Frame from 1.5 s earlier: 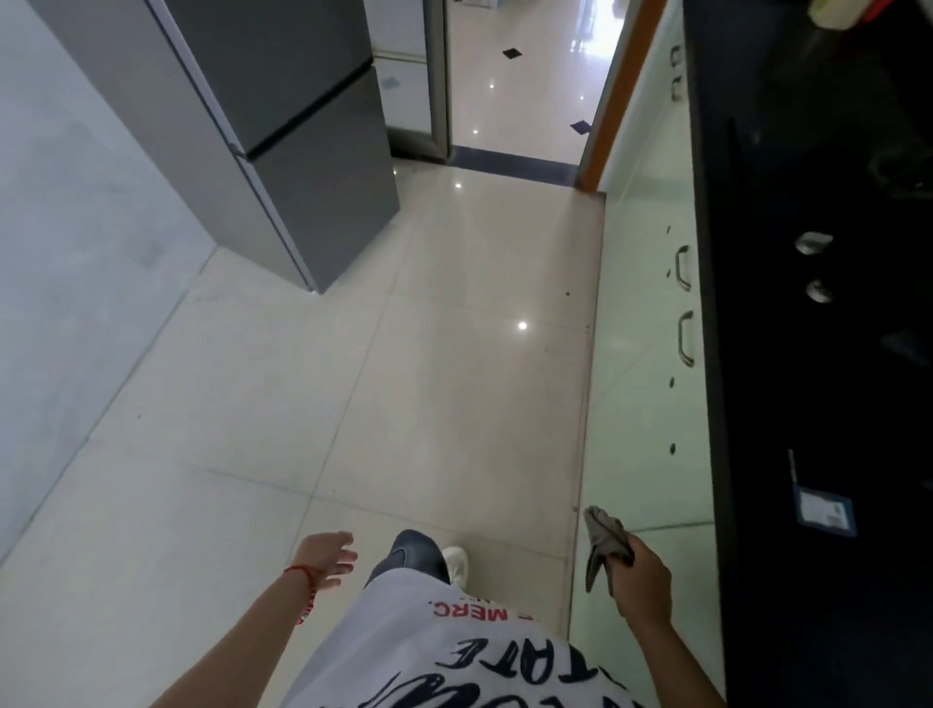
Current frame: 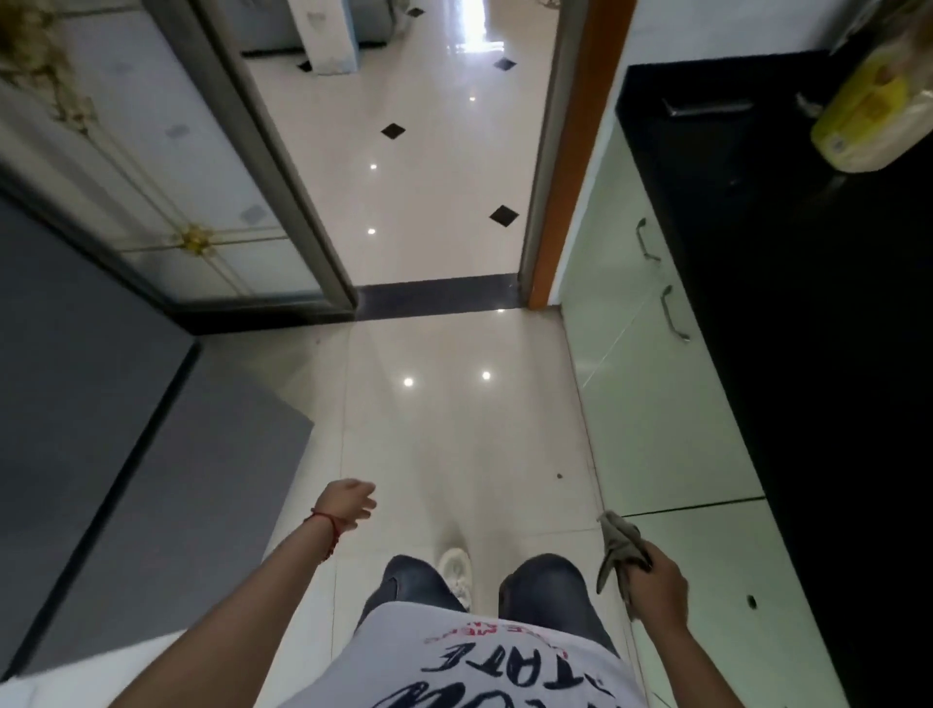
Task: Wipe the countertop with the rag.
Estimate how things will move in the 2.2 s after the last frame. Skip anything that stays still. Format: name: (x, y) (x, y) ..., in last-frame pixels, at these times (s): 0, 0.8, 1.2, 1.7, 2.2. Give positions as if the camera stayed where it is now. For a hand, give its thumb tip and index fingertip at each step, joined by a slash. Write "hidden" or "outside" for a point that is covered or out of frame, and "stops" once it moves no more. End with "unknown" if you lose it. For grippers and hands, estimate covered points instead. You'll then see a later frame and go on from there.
gray cloth rag: (621, 549) (714, 264) (814, 213) (906, 193) outside
left hand: (373, 486)/(377, 493) (616, 224)/(615, 226) (742, 167)/(740, 171) (756, 186)/(764, 187) (747, 197)/(760, 191)
right hand: (629, 548)/(622, 531) (714, 281)/(724, 251) (809, 222)/(837, 207) (902, 196)/(922, 195) outside

